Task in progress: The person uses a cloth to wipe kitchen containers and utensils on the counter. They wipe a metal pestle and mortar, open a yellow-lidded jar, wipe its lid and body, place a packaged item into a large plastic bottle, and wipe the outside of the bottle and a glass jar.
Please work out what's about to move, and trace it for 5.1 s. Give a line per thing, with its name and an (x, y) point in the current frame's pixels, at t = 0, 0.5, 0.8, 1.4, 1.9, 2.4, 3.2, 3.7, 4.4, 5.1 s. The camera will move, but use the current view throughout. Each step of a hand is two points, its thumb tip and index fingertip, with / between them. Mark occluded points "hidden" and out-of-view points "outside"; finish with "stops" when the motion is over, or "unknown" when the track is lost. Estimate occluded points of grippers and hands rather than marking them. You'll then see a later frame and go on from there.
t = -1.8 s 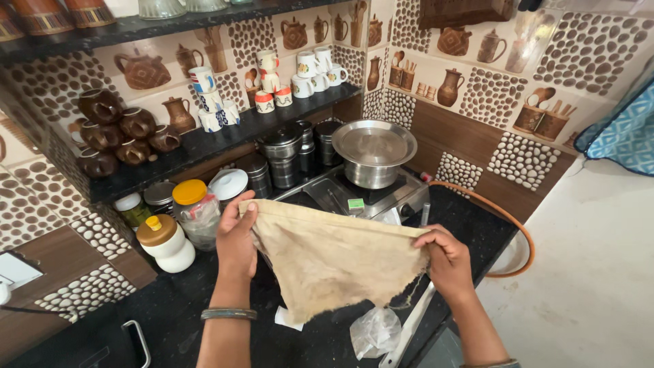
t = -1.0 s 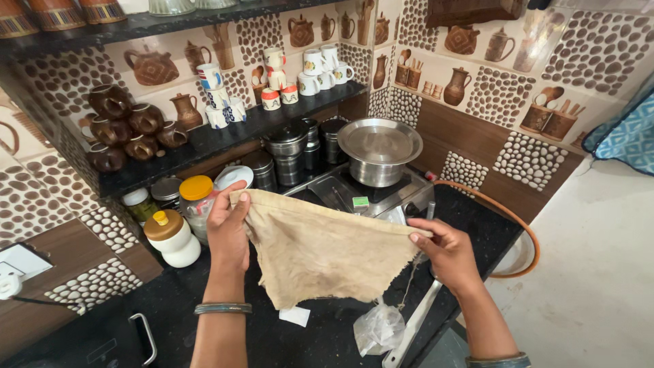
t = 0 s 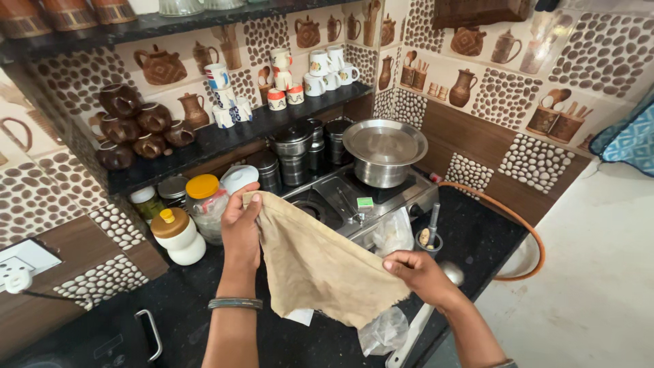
beige cloth: (322, 266) (297, 272) (268, 287) (265, 283) (204, 284) (139, 266) (272, 263) (322, 303) (346, 316) (326, 325)
tiny yellow-capped bottle: (168, 216) (168, 216) (168, 216) (168, 216) (168, 216) (167, 214) (257, 247) (336, 276) (362, 280) hidden
left hand: (257, 197)/(259, 185) (220, 219)/(217, 215) (190, 229)/(189, 226) (242, 272)/(240, 260) (165, 266)/(155, 255) (127, 258)/(119, 254) (267, 233)/(263, 238) (321, 256)/(319, 254) (346, 277)/(346, 269) (331, 275)/(330, 266)
right hand: (386, 264)/(382, 270) (361, 262)/(365, 267) (332, 284)/(314, 274) (278, 262)/(265, 242) (232, 224)/(227, 219) (156, 219)/(168, 205) (278, 258)/(273, 241) (333, 282)/(328, 263) (357, 286)/(356, 268) (337, 277)/(333, 263)

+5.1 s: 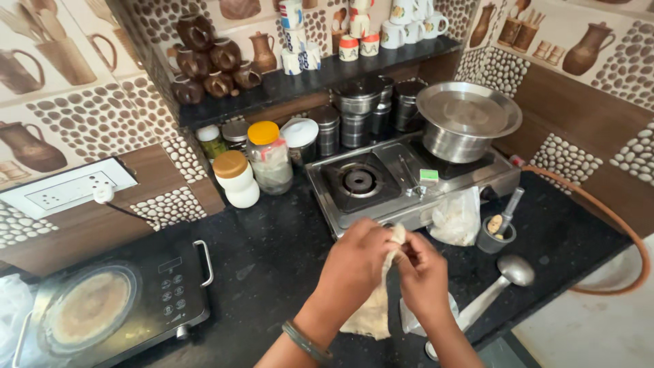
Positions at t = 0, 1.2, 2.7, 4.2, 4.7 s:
beige cloth: (377, 296) (370, 291) (367, 294) (369, 295) (374, 245)
tiny yellow-capped bottle: hidden hidden (396, 262) (381, 250) (384, 251)
left hand: (390, 246)/(390, 237) (388, 271)/(384, 243) (386, 261)/(383, 250) (370, 230)/(371, 227) (383, 241)/(381, 231)
right hand: (393, 250)/(391, 235) (400, 246)/(388, 241) (404, 245)/(386, 235) (394, 250)/(380, 236) (394, 250)/(379, 241)

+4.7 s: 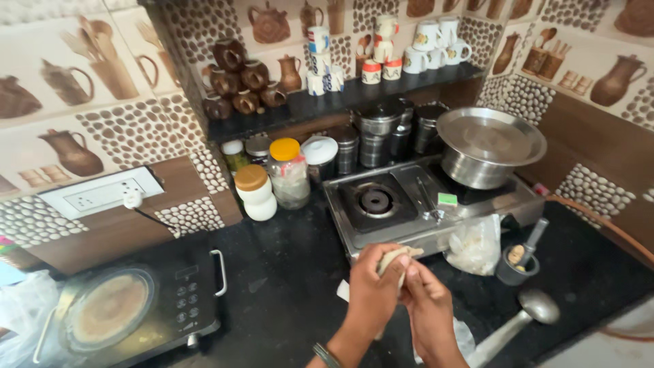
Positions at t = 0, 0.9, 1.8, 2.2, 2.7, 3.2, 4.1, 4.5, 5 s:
beige cloth: (392, 262) (389, 294) (380, 306) (400, 275) (375, 317) (409, 275) (360, 310) (405, 273) (361, 315)
tiny yellow-capped bottle: (403, 269) (407, 272) (412, 267) (405, 272) (395, 277) (406, 283) (425, 294) stops
left hand: (402, 259)/(400, 248) (391, 255)/(390, 250) (365, 247)/(374, 250) (404, 281)/(400, 269) (369, 249)/(369, 249) (402, 281)/(399, 267) (411, 290)/(406, 283) (404, 278)/(401, 269) (425, 293)/(420, 275)
right hand: (413, 269)/(397, 258) (421, 274)/(414, 259) (429, 267)/(418, 257) (412, 277)/(407, 265) (409, 276)/(400, 266) (425, 275)/(410, 261) (444, 270)/(431, 248) (452, 274)/(422, 267) (452, 272)/(418, 253)

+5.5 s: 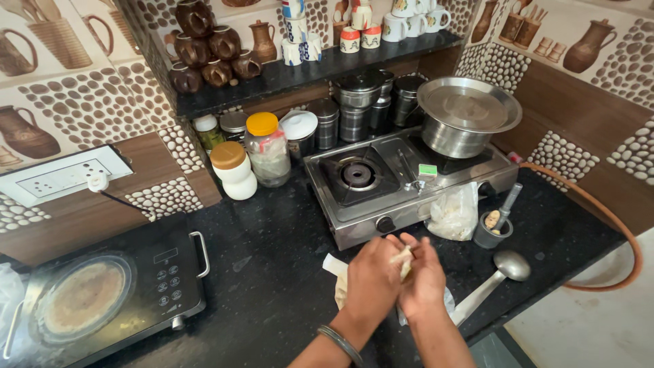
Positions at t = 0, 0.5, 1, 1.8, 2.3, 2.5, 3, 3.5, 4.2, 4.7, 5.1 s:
beige cloth: (345, 286) (364, 272) (377, 260) (358, 316) (351, 299) (350, 299) (342, 300) (331, 296) (281, 307) (253, 288) (289, 246)
tiny yellow-capped bottle: (408, 264) (409, 266) (395, 245) (401, 255) (402, 248) (407, 242) (388, 256) (391, 263) (395, 267) stops
white paper slip: (334, 266) (334, 266) (334, 266) (334, 266) (334, 266) (334, 266) (334, 266) (334, 266) (331, 266) (287, 298) (252, 323)
left hand: (401, 255)/(398, 252) (360, 234)/(364, 239) (407, 257)/(398, 241) (409, 265)/(407, 247) (370, 237)/(364, 235) (363, 241)/(362, 242) (335, 252)/(331, 245) (310, 257)/(310, 260) (281, 246)/(284, 242) (232, 232)/(228, 219) (262, 231)/(241, 212)
right hand: (426, 241)/(405, 238) (415, 249)/(412, 237) (413, 238)/(392, 244) (407, 246)/(403, 269) (414, 246)/(400, 243) (417, 245)/(408, 229) (392, 256)/(392, 243) (385, 267)/(391, 251) (341, 270)/(338, 269) (291, 270)/(272, 262) (295, 253)/(289, 235)

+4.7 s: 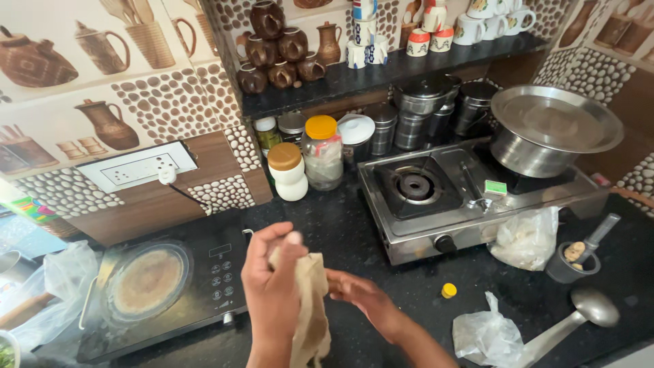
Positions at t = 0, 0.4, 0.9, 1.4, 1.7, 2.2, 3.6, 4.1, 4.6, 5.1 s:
beige cloth: (311, 305) (343, 259) (309, 226) (294, 237) (282, 236) (347, 255) (324, 295) (304, 314) (305, 300) (364, 283)
clear jar with yellow lid: (323, 152) (323, 152) (323, 152) (317, 145) (323, 155) (382, 249) (382, 310) (361, 337) (361, 337) (363, 326)
white paper slip: (331, 306) (292, 324) stops
left hand: (294, 244)/(290, 230) (318, 241)/(298, 220) (294, 229)/(292, 224) (277, 221)/(276, 221) (297, 215)/(298, 215) (350, 234)/(360, 232) (306, 278)/(307, 270) (281, 263)/(288, 253) (291, 285)/(291, 251) (364, 288)/(371, 271)
right hand: (345, 286)/(324, 273) (349, 267)/(343, 247) (339, 200)/(351, 190) (297, 138)/(330, 106) (308, 149)/(332, 126) (376, 249)/(394, 219) (393, 332)/(406, 252) (316, 287)/(318, 274) (338, 273)/(348, 258) (373, 287)/(379, 275)

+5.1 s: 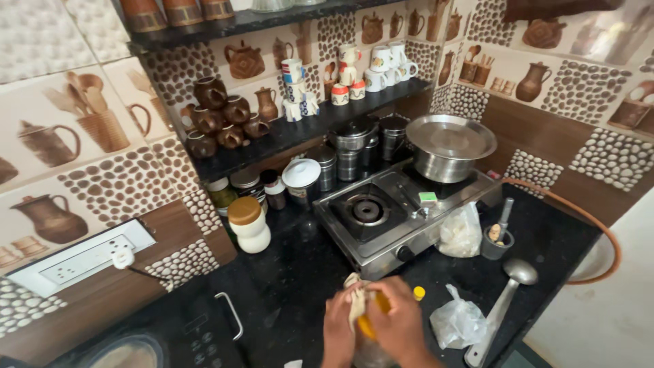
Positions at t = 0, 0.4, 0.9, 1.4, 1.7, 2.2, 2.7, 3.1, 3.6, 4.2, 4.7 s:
beige cloth: (356, 302) (341, 320) (361, 320) (377, 301) (363, 316) (360, 292) (367, 312) (398, 296) (352, 318) (402, 295) (389, 307)
clear jar with yellow lid: (374, 329) (366, 330) (396, 312) (394, 333) (393, 333) (394, 330) (381, 308) (392, 334) (379, 334) (387, 332) (394, 330)
left hand: (357, 305)/(357, 290) (357, 293)/(367, 295) (368, 305)/(374, 298) (384, 289)/(395, 298) (367, 302)/(380, 305) (370, 305)/(380, 297) (425, 328)/(425, 310) (399, 311)/(389, 299) (360, 258)/(341, 260) (410, 290)/(396, 276) (389, 306)/(393, 295)
right hand: (370, 297)/(371, 286) (354, 334)/(357, 298) (375, 302)/(422, 280) (375, 341)/(407, 300) (372, 338)/(416, 296) (372, 330)/(407, 297) (408, 322)/(415, 305) (385, 318)/(392, 310) (368, 339)/(389, 296) (378, 323)/(391, 290) (376, 331)/(390, 290)

